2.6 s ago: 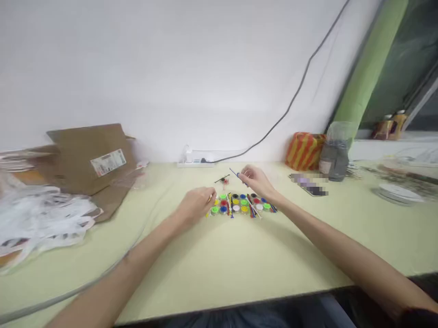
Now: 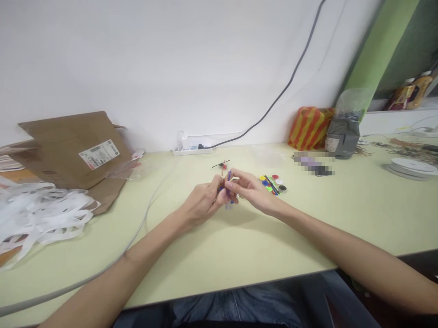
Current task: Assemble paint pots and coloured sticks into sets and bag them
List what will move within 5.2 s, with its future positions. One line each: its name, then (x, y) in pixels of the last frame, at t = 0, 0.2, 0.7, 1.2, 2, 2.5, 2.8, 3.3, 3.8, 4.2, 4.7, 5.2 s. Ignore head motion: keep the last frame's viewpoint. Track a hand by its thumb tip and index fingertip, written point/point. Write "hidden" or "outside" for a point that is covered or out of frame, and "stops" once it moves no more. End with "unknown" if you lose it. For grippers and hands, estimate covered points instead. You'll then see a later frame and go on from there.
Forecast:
blue plastic stick: (229, 182) (235, 182) (237, 185) (236, 185) (236, 185) (235, 185) (235, 185) (235, 183) (231, 181) (229, 185) (229, 186) (225, 185)
blue paint pot: (224, 187) (213, 183) (196, 179) (197, 177) (195, 178) (197, 179) (200, 181) (202, 182) hidden hidden hidden hidden
left hand: (225, 191)/(224, 194) (222, 189)/(221, 190) (197, 181)/(201, 179) (200, 176)/(200, 173) (197, 181)/(198, 179) (201, 180)/(200, 179) (200, 180)/(200, 180) (203, 176)/(204, 174) (227, 190)/(225, 198) (225, 186)/(227, 187) (225, 188)/(230, 191) (227, 186)/(226, 191)
right hand: (228, 182)/(230, 189) (231, 179)/(237, 187) (229, 178)/(236, 187) (228, 180)/(235, 190) (227, 180)/(235, 190) (227, 181)/(234, 191) (226, 181)/(235, 191) (229, 177)/(235, 190) (227, 181)/(229, 188) (231, 176)/(233, 181) (230, 178)/(232, 180) (230, 178)/(228, 179)

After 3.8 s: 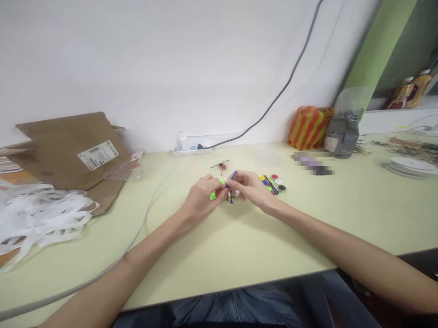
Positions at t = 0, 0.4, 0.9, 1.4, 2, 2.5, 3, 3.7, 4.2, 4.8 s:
blue plastic stick: (230, 181) (227, 185) (228, 186) (224, 186) (207, 184) (206, 190) stops
left hand: (226, 190)/(224, 198) (224, 186)/(226, 187) (224, 189)/(229, 191) (225, 186)/(225, 191) (208, 183)/(205, 188) (204, 187)/(204, 191) (206, 189)/(204, 193) (208, 189)/(205, 193) (206, 184)/(204, 189) (208, 183)/(210, 185)
right hand: (226, 181)/(228, 188) (229, 177)/(232, 181) (229, 179)/(231, 180) (229, 178)/(227, 179) (236, 173)/(236, 173) (236, 176)/(235, 170) (234, 180)/(233, 170) (233, 184)/(230, 174) (234, 183)/(231, 173) (223, 170)/(220, 167)

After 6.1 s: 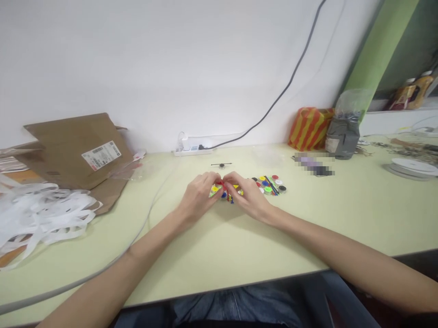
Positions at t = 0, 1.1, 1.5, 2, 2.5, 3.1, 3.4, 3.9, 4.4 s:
red plastic stick: (222, 183) (219, 184) (224, 181) (225, 185) (230, 191) (232, 184) (232, 186) (232, 186) (230, 189)
red paint pot: (221, 182) (222, 184) (224, 182) (221, 185) (210, 179) (200, 183) (198, 190) stops
left hand: (222, 188)/(221, 185) (221, 188)/(222, 183) (223, 188)/(225, 184) (223, 189)/(225, 188) (215, 182)/(213, 181) (202, 186)/(202, 185) (200, 192)/(200, 193) (202, 191)/(201, 190) (202, 189)/(197, 194)
right hand: (227, 186)/(222, 186) (223, 188)/(222, 186) (227, 186)/(224, 186) (226, 183)/(229, 188) (225, 184)/(231, 188) (228, 177)/(234, 181) (228, 178)/(233, 182) (227, 179)/(232, 184) (225, 184)/(226, 188)

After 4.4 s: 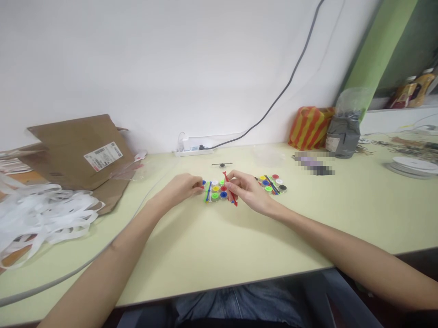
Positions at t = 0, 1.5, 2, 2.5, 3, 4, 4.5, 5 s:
red plastic stick: (231, 189) (233, 180) (226, 183) (225, 183) (227, 188) (207, 190) stops
left hand: (202, 189)/(198, 193) (197, 185)/(209, 176) (221, 188)/(217, 194) (220, 188)/(219, 190) (224, 190)/(225, 191) (208, 186)/(202, 194) (208, 187)/(203, 194) (207, 181)/(202, 190)
right hand: (225, 183)/(227, 188) (229, 176)/(234, 181) (228, 181)/(230, 182) (230, 176)/(231, 180) (230, 180)/(232, 172) (236, 180)/(236, 170) (234, 182)/(232, 175) (236, 179)/(233, 176)

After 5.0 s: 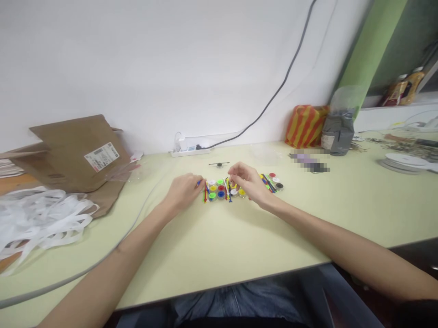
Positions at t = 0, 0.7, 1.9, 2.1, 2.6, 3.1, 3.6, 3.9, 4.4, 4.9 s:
black plastic stick: (219, 163) (216, 158) (233, 181) (235, 178) stops
black paint pot: (219, 165) (218, 161) (208, 178) (205, 178) (199, 182) (195, 190) (197, 195) stops
left hand: (204, 181)/(199, 190) (202, 178)/(204, 178) (211, 182)/(212, 178) (206, 182)/(207, 178) (203, 186)/(197, 183) (196, 194)/(196, 193) (199, 192)/(192, 196) (199, 196)/(185, 199) (202, 197)/(188, 200) (203, 188)/(190, 197)
right hand: (233, 179)/(230, 176) (223, 163)/(220, 162) (230, 181)/(235, 183) stops

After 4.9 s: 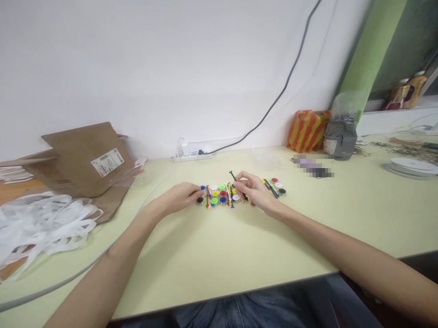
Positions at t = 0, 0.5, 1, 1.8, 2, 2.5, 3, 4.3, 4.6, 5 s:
black plastic stick: (237, 183) (233, 186) (232, 186) (229, 192) (228, 193) (206, 185) (207, 192) (205, 198) stops
left hand: (205, 193)/(193, 202) (228, 199)/(224, 203) (226, 198)/(219, 205) (226, 199)/(223, 203) (225, 201)/(227, 205) (205, 187)/(200, 193) (209, 192)/(203, 199) (190, 181)/(186, 189) (186, 188)/(182, 197) (188, 188)/(184, 196)
right hand: (233, 183)/(237, 187) (230, 186)/(234, 193) (231, 186)/(232, 190) (232, 185)/(230, 193) (229, 189)/(230, 197) (245, 181)/(245, 171) (245, 183)/(245, 172) (246, 182)/(244, 171) (259, 168)/(259, 157) (289, 161)/(290, 153)

